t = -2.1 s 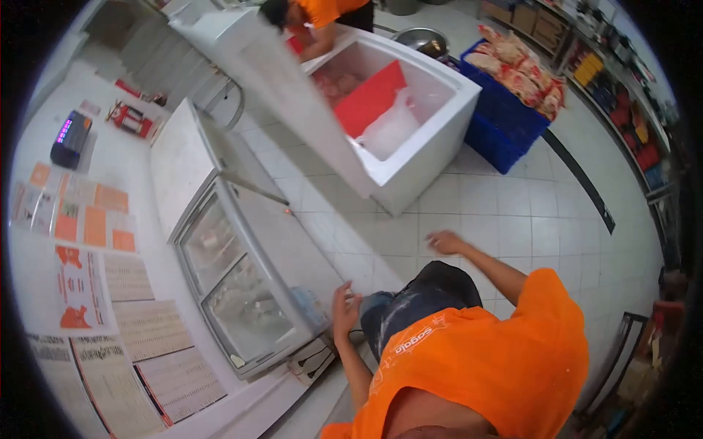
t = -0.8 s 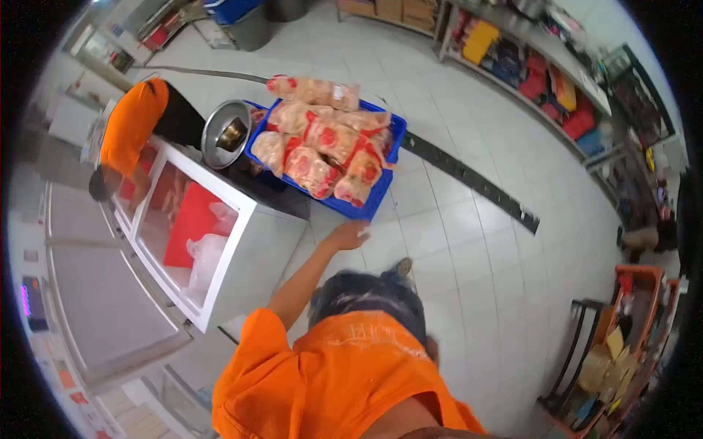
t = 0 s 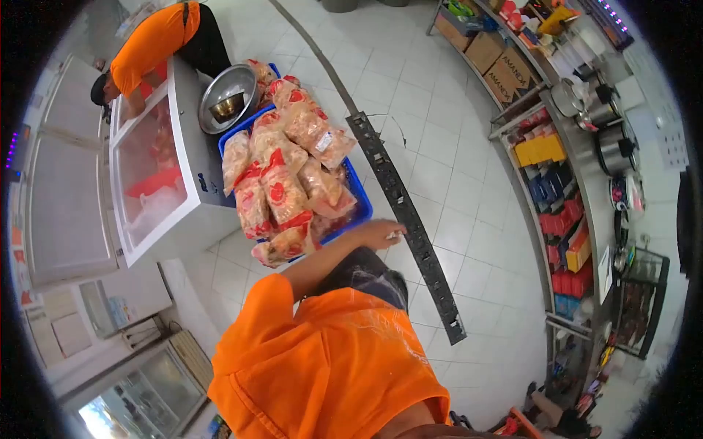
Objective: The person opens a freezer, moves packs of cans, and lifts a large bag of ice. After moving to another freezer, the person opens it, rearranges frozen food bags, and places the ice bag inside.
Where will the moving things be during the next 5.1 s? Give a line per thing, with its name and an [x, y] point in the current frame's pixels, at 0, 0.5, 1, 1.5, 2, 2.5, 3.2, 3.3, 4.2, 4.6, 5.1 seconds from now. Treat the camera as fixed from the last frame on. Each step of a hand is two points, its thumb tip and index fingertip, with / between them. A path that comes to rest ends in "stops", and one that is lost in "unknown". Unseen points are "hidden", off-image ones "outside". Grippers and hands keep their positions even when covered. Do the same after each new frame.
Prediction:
left hand: [399, 241]/[403, 233] [399, 158]/[394, 151] [369, 112]/[364, 113] [330, 96]/[336, 102] [418, 169]/[417, 169] [461, 260]/[458, 262] [404, 320]/[404, 317] [409, 324]/[411, 319] [235, 365]/[238, 362] [204, 322]/[207, 320] [147, 241]/[144, 238]
right hand: [415, 323]/[414, 320] [478, 242]/[475, 242] [468, 102]/[465, 102] [392, 59]/[392, 62] [260, 71]/[256, 75] [294, 157]/[289, 158] [305, 288]/[301, 289] [291, 305]/[288, 305] [210, 256]/[206, 254] [189, 224]/[189, 223] [187, 173]/[189, 164]

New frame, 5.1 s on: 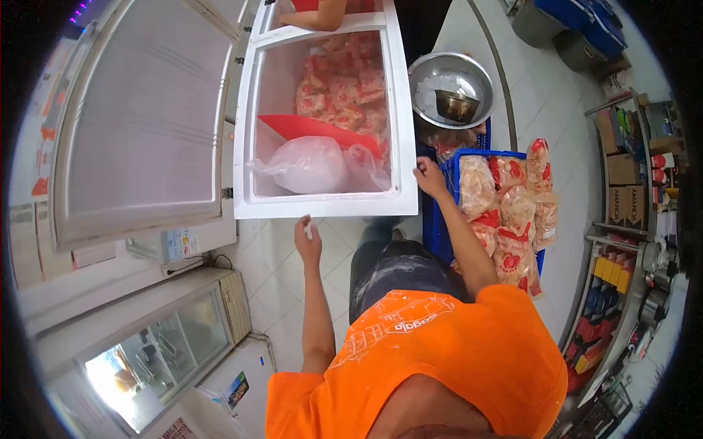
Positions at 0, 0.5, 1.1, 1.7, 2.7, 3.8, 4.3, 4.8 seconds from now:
left hand: [313, 221]/[309, 213] [329, 175]/[321, 171] [327, 179]/[324, 177] [325, 177]/[324, 177] [267, 39]/[279, 42] [272, 49]/[278, 50] [253, 177]/[241, 181] [253, 184]/[235, 195]
right hand: [413, 167]/[417, 157] [386, 103]/[404, 86] [390, 100]/[404, 86] [389, 101]/[404, 87] [392, 105]/[406, 89] [388, 101]/[404, 87] stops

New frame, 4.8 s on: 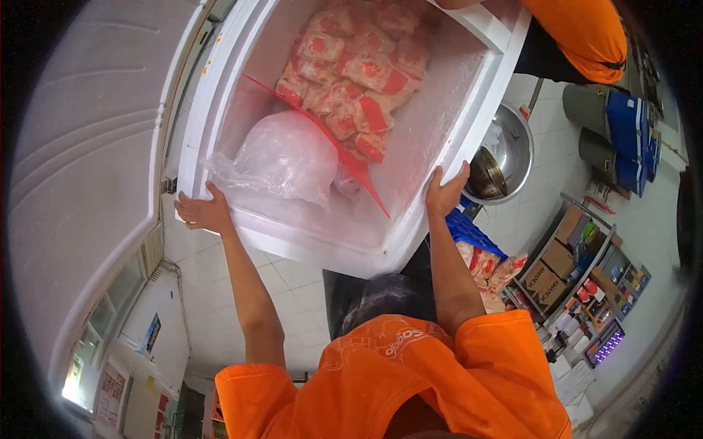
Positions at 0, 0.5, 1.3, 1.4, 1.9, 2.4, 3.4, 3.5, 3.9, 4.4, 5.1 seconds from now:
left hand: [208, 178]/[181, 191] [205, 179]/[178, 192] [236, 103]/[227, 98] [240, 74]/[226, 66] [241, 52]/[206, 51] [237, 52]/[209, 54] [241, 56]/[212, 57] [241, 59]/[209, 56] stops

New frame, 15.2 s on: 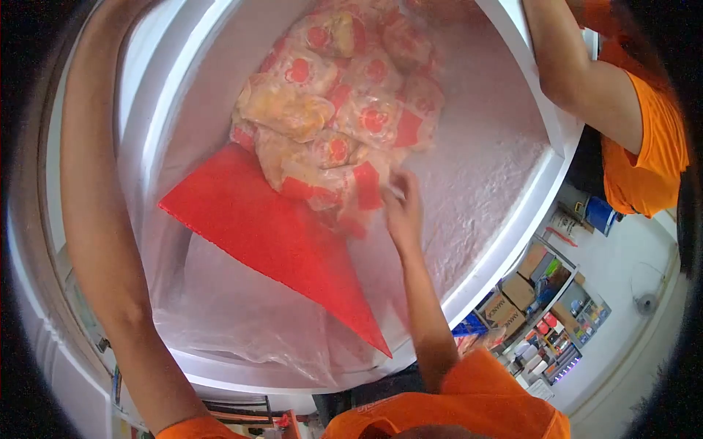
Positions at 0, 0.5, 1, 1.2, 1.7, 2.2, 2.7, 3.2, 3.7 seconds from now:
frozen chicken bag with red label: [378, 120] [375, 119] [380, 127] [382, 139] [387, 134] [379, 127] [401, 124] [423, 93] [395, 111]
right hand: [384, 185]/[394, 166] [354, 132]/[340, 89] [350, 130]/[348, 91] [349, 147]/[359, 103] [350, 141]/[364, 98] [370, 112]/[393, 96] [383, 126]/[421, 103] [410, 74]/[441, 63] [376, 113]/[410, 82]

